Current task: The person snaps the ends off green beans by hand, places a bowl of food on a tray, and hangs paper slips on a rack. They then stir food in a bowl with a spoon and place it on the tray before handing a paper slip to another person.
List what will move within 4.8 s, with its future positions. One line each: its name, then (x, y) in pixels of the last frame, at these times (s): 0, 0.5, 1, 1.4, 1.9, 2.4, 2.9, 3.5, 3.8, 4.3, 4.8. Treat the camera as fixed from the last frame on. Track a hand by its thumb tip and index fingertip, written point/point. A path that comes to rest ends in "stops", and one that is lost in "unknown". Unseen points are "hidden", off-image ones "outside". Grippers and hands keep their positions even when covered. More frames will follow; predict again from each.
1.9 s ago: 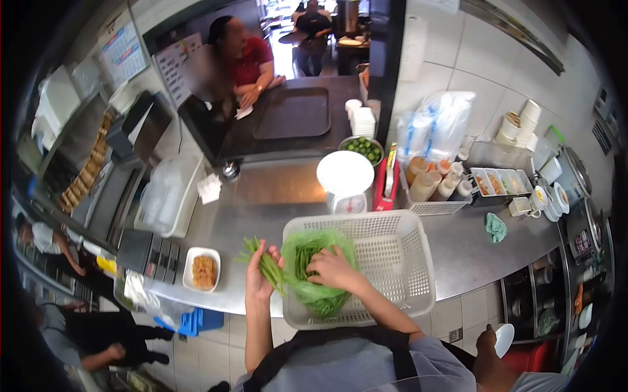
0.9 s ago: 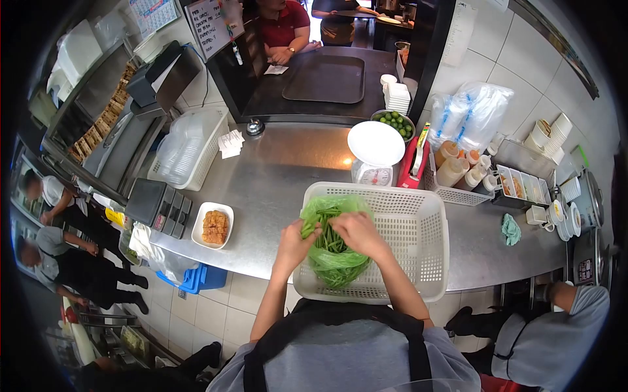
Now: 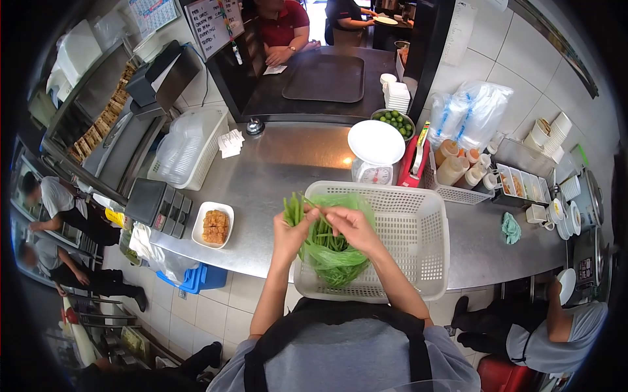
bunch of green beans: (294, 216) (281, 219) (282, 217) (304, 225) (316, 226) (280, 231) (288, 216) (276, 222) (294, 222) (304, 229) (285, 244)
left hand: (315, 211)/(315, 210) (295, 208)/(295, 203) (299, 207)/(299, 200) (315, 227)/(316, 216) (327, 229)/(325, 221) (282, 209)/(287, 209) (308, 207)/(306, 203) (286, 207)/(290, 203) (312, 220)/(312, 221) (324, 232)/(323, 233) (304, 250)/(306, 249)
right hand: (328, 218)/(320, 215) (339, 216)/(344, 215) (334, 240)/(332, 239) (347, 224)/(345, 219) (334, 213)/(336, 215) (335, 235)/(335, 232) (325, 226)/(323, 225) (350, 216)/(350, 214) (339, 225)/(328, 210) (332, 223)/(333, 222) (336, 255)/(337, 255)

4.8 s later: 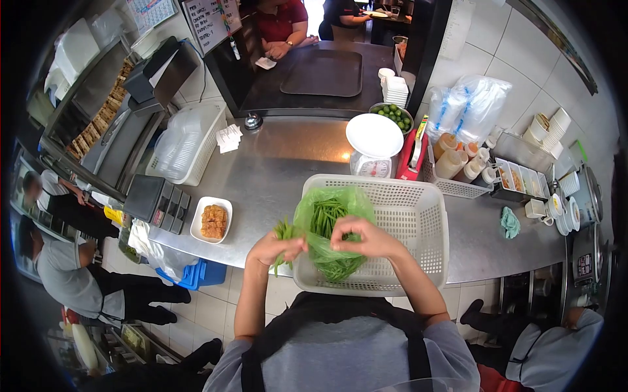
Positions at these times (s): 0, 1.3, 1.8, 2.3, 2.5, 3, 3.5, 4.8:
bunch of green beans: (284, 236) (317, 215) (292, 207) (283, 216) (293, 223) (288, 222) (309, 215) (275, 214)
left hand: (303, 242)/(305, 242) (335, 217)/(330, 214) (311, 202)/(312, 201) (292, 202)/(296, 196) (299, 206)/(304, 202) (299, 204)/(299, 208) (324, 220)/(318, 217) (283, 197)/(287, 198)
right hand: (335, 247)/(336, 247) (335, 206)/(337, 202) (331, 227)/(330, 222) (342, 211)/(346, 211) (335, 218)/(337, 217) (330, 220)/(326, 216) (323, 218)/(324, 216) (351, 206)/(353, 206)

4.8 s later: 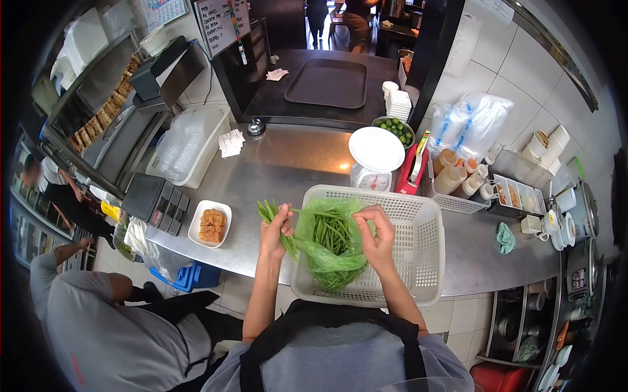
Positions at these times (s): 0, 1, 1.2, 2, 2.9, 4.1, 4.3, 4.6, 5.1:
bunch of green beans: (276, 222) (301, 220) (293, 221) (293, 225) (321, 237) (298, 264) (315, 286) (354, 277) (421, 262)
left hand: (285, 206)/(289, 207) (320, 220)/(321, 216) (312, 218)/(313, 217) (308, 212)/(311, 212) (318, 247)/(316, 232) (314, 263)/(309, 261) (336, 298)/(333, 294) (343, 299)/(349, 298) (304, 250)/(302, 247)
right hand: (353, 219)/(354, 218) (336, 233)/(339, 228) (334, 224)/(337, 221) (345, 219)/(344, 220) (335, 238)/(333, 232) (323, 239)/(318, 230) (320, 279)/(307, 286) (387, 245)/(374, 260) (406, 255)/(419, 244)

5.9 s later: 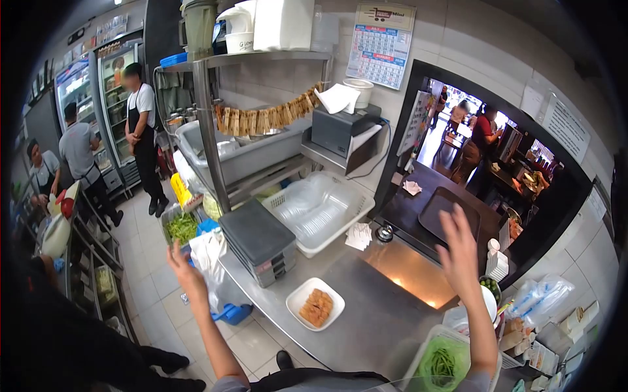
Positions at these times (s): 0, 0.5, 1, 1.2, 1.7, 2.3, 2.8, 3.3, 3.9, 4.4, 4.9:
white printed paper slip: (337, 98) (315, 90) (227, 175) (238, 161) (226, 156) (274, 205) (274, 200) (270, 201) (260, 209) (270, 215) (271, 215)
white printed paper slip: (339, 99) (334, 94) (246, 192) (243, 200) (276, 205) (382, 183) (411, 226) stops
white printed paper slip: hidden hidden hidden hidden (343, 103) (343, 103) (343, 103) (343, 103) (261, 203) hidden hidden
left hand: (190, 255)/(187, 252) (194, 227)/(190, 216) (244, 203)/(245, 196) (246, 184)/(247, 173) (237, 175)/(234, 163) (272, 218)/(271, 211) (272, 218)/(272, 210) (268, 220)/(273, 205) (258, 208)/(264, 210) (272, 215)/(271, 220) (273, 214)/(272, 221)
right hand: (443, 249)/(445, 214) (296, 113)/(301, 89) (244, 195)/(237, 186) (255, 178)/(264, 153) (280, 200)/(280, 197) (386, 190)/(385, 182) (411, 234)/(415, 230) (370, 123)/(369, 113) (273, 209)/(271, 207) (346, 121)/(348, 118) (348, 123)/(349, 119)

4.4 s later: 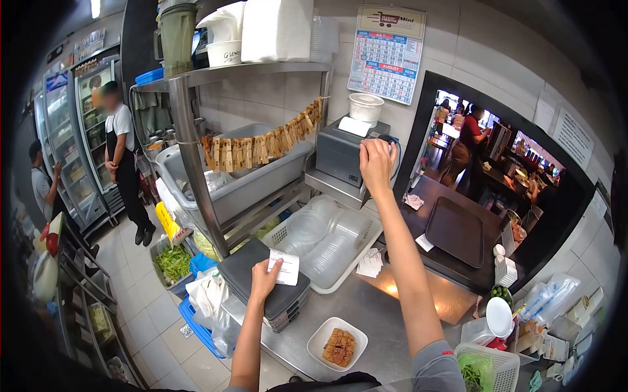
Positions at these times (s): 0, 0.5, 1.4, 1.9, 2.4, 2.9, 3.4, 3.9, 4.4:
white printed paper slip: (284, 268) (285, 268) (282, 268) (401, 292) (517, 348) (521, 350) (522, 355) (467, 378) outside
white printed paper slip: (354, 126) (354, 126) (327, 139) (565, 226) (605, 243) (609, 228) (609, 227) hidden hidden
left hand: (281, 260)/(279, 264) (282, 259)/(281, 266) (280, 260)/(280, 265) (398, 297)/(392, 290) (516, 353)/(513, 351) (521, 353)/(518, 352) (521, 363)/(518, 357) (464, 388)/(462, 381) outside
right hand: (362, 147)/(363, 144) (364, 150)/(364, 145) (328, 164)/(328, 155) (560, 220)/(561, 202) (602, 247)/(603, 236) (603, 232)/(604, 221) (596, 228)/(600, 218) (554, 229)/(548, 220) (358, 150)/(356, 140)

